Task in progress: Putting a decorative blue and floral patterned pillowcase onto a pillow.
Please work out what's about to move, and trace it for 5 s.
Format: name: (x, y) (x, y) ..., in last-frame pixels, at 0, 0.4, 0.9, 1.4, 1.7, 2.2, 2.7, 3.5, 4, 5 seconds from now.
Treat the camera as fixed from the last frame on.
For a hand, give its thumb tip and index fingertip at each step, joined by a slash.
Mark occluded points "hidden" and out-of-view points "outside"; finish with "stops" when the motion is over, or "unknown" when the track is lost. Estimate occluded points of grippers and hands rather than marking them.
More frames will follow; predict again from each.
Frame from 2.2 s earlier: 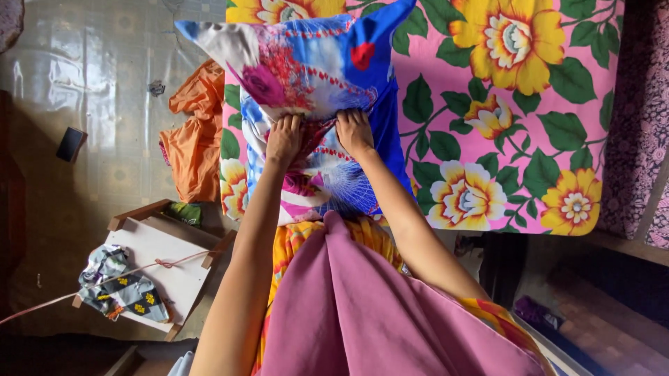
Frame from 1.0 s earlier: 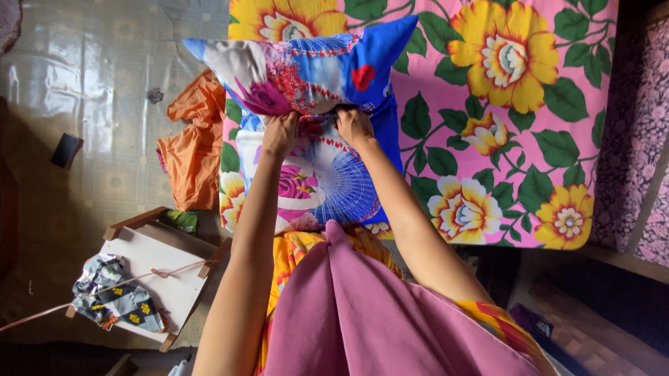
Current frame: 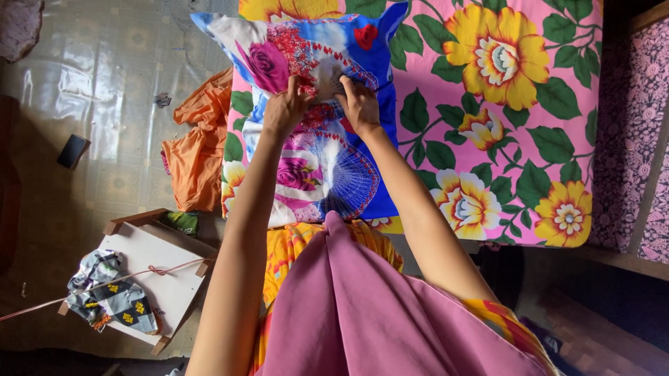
pillow in blue floral pillowcase: (317, 117) (316, 112) (322, 135) (318, 120) (314, 106) (311, 95) (311, 88) (310, 83) (306, 78) (307, 125)
left hand: (311, 94)/(303, 85) (313, 74)/(310, 64) (310, 135)/(310, 132) (312, 120)/(305, 103) (294, 101)/(281, 74) (301, 56)/(293, 27) (307, 41)/(294, 16) (287, 78)/(285, 53) (290, 59)/(285, 28) (283, 123)/(288, 124)
right hand: (336, 94)/(341, 80) (346, 70)/(345, 67) (342, 131)/(342, 133) (340, 111)/(345, 97) (346, 91)/(361, 64) (328, 55)/(342, 20) (323, 53)/(338, 6) (333, 66)/(340, 39) (342, 47)/(343, 47) (331, 112)/(340, 114)

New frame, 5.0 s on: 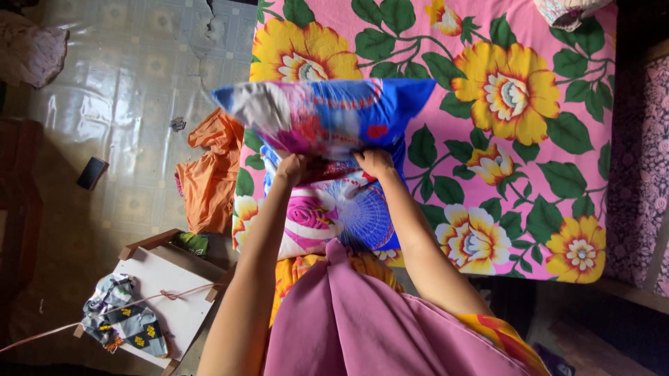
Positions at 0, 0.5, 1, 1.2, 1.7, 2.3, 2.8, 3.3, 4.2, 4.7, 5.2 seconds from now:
pillow in blue floral pillowcase: (328, 161) (332, 118) (333, 129) (334, 117) (340, 89) (331, 68) (330, 83) (334, 94) (357, 57) (355, 76) (354, 74)
left hand: (305, 159)/(309, 158) (304, 145)/(293, 123) (278, 140)/(266, 147) (263, 125)/(262, 122) (256, 127)/(235, 117) (244, 95)/(232, 87) (287, 118)/(268, 98) (296, 153)/(278, 134) (246, 71)/(262, 71) (289, 124)/(265, 106) (297, 104)/(287, 87)
right hand: (353, 151)/(361, 150) (353, 141)/(362, 114) (400, 129)/(412, 140) (419, 111)/(413, 130) (416, 117)/(427, 126) (419, 97)/(415, 108) (360, 121)/(381, 96) (377, 142)/(400, 124) (474, 67)/(457, 82) (392, 124)/(415, 108) (396, 105)/(419, 89)

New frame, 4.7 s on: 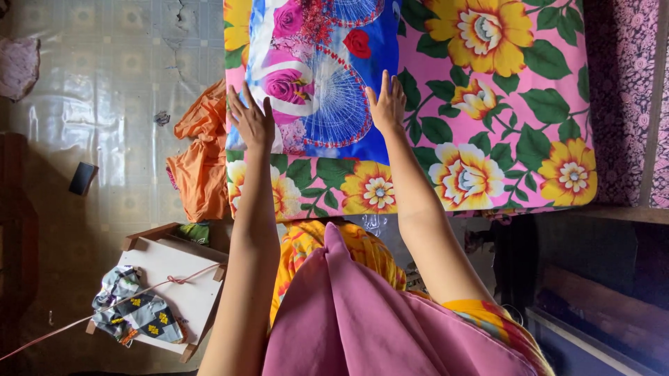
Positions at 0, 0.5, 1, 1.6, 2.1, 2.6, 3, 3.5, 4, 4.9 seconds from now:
pillow in blue floral pillowcase: (324, 42) (324, 43) (324, 32) (322, 41) (325, 44) (331, 47) (329, 40) (346, 51) (351, 63) (371, 67)
left hand: (266, 98)/(239, 82) (272, 80)/(260, 64) (254, 63)/(254, 75) (269, 69)/(245, 57) (307, 103)/(296, 82) (309, 105)/(299, 84) (302, 106)/(290, 88) (343, 109)/(322, 107) (360, 126)/(335, 119) (372, 132)/(354, 128)
right hand: (368, 88)/(388, 69) (370, 70)/(390, 52) (393, 41)/(396, 53) (378, 62)/(405, 54) (352, 95)/(357, 70) (391, 100)/(400, 108) (389, 86)/(392, 94) (411, 78)/(415, 86) (412, 91)/(414, 98) (427, 91)/(429, 100)

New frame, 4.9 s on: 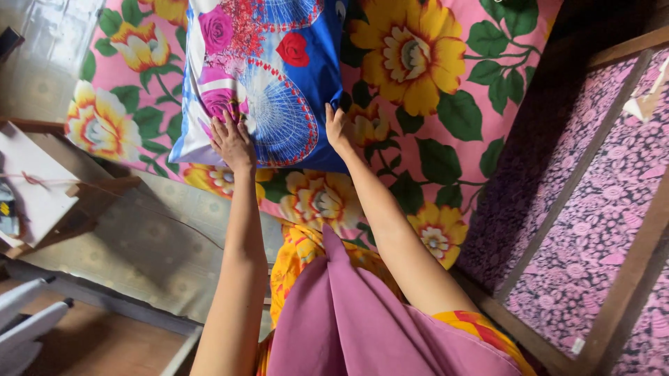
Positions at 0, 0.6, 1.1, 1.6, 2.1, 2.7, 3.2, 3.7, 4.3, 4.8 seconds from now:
pillow in blue floral pillowcase: (263, 50) (298, 107) (302, 101) (299, 101) (303, 105) (323, 132) (324, 127) (329, 110) (367, 86) (345, 83)
left hand: (242, 122)/(223, 108) (292, 178)/(273, 167) (310, 178)/(284, 166) (304, 184)/(283, 174) (322, 186)/(305, 182) (362, 202)/(335, 200) (348, 211)/(333, 197) (340, 190)/(324, 204) (373, 162)/(355, 170) (371, 172)/(352, 174)
right hand: (326, 103)/(332, 114) (365, 138)/(373, 130) (366, 128)/(373, 129) (365, 137)/(372, 142) (372, 130)/(378, 134) (385, 134)/(393, 138) (391, 123)/(397, 124) (395, 99)/(403, 93) (436, 45)/(429, 17) (412, 53)/(409, 47)

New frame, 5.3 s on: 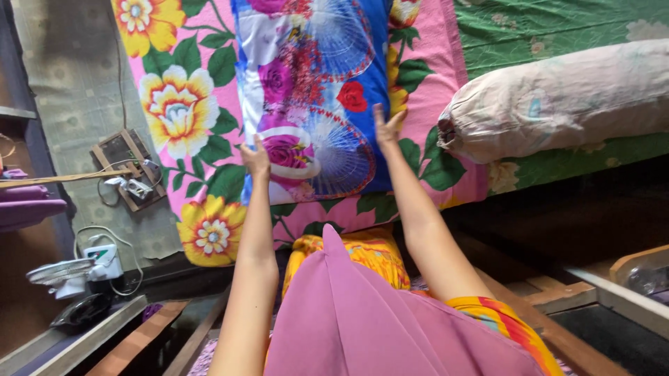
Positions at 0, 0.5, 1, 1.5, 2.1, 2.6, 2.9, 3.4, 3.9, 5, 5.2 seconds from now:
pillow in blue floral pillowcase: (311, 92) (331, 96) (351, 105) (356, 109) (363, 87) outside outside outside outside outside outside
left hand: (257, 130)/(245, 137) (275, 148)/(272, 163) (306, 161)/(305, 176) (312, 156)/(302, 169) (292, 142)/(296, 154) outside (506, 31)/(469, 25) (504, 61)/(476, 46) (517, 65)/(500, 46) (566, 41)/(541, 31) (529, 19)/(506, 28)
right hand: (376, 105)/(404, 110) (394, 92)/(403, 96) (418, 97)/(415, 103) (420, 107)/(422, 114) (441, 62)/(436, 69) outside outside (598, 39)/(616, 12) (601, 47)/(622, 20) (600, 37)/(603, 18) (610, 1)/outside

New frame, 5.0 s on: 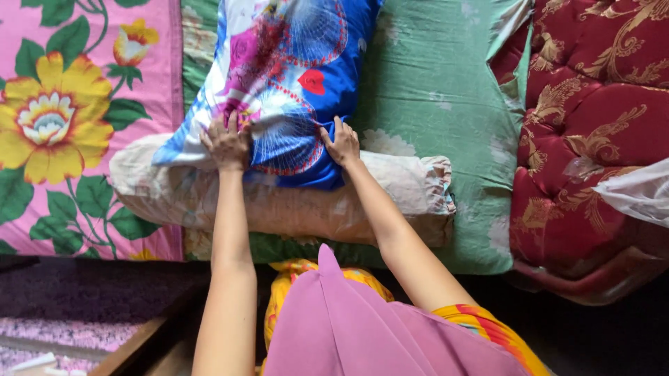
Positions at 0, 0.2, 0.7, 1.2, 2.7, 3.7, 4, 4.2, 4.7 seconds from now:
pillow in blue floral pillowcase: (286, 75) (274, 65) (280, 29) (338, 14) (358, 8) (477, 56) (476, 64) (476, 68) (473, 77)
left hand: (250, 121)/(233, 104) (220, 91)/(215, 92) (224, 51)/(218, 50) (293, 64)/(264, 41) (287, 58)/(282, 68) (398, 114)/(377, 99) (396, 131)/(391, 113) (397, 139)/(387, 119) (354, 145)/(339, 131)
right hand: (320, 129)/(337, 113) (324, 99)/(343, 90) (335, 38)/(352, 36) (399, 37)/(428, 35) (401, 68)/(410, 79) (488, 108)/(529, 88) (455, 111)/(471, 84) (445, 128)/(454, 104) (422, 127)/(445, 108)

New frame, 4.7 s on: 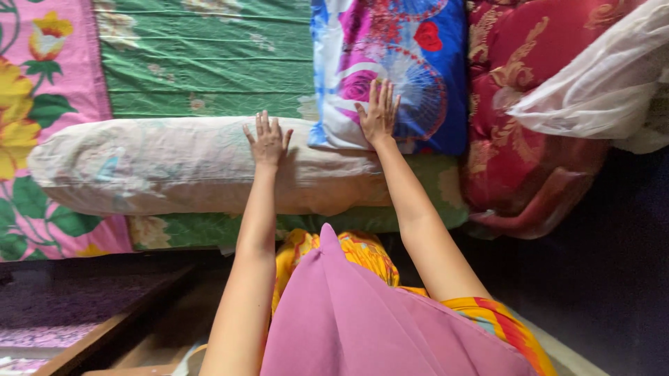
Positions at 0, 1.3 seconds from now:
pillow in blue floral pillowcase: (391, 38) (378, 48)
left hand: (292, 128)/(275, 116) (226, 122)/(210, 101)
right hand: (354, 100)/(377, 77) (285, 138)/(294, 119)

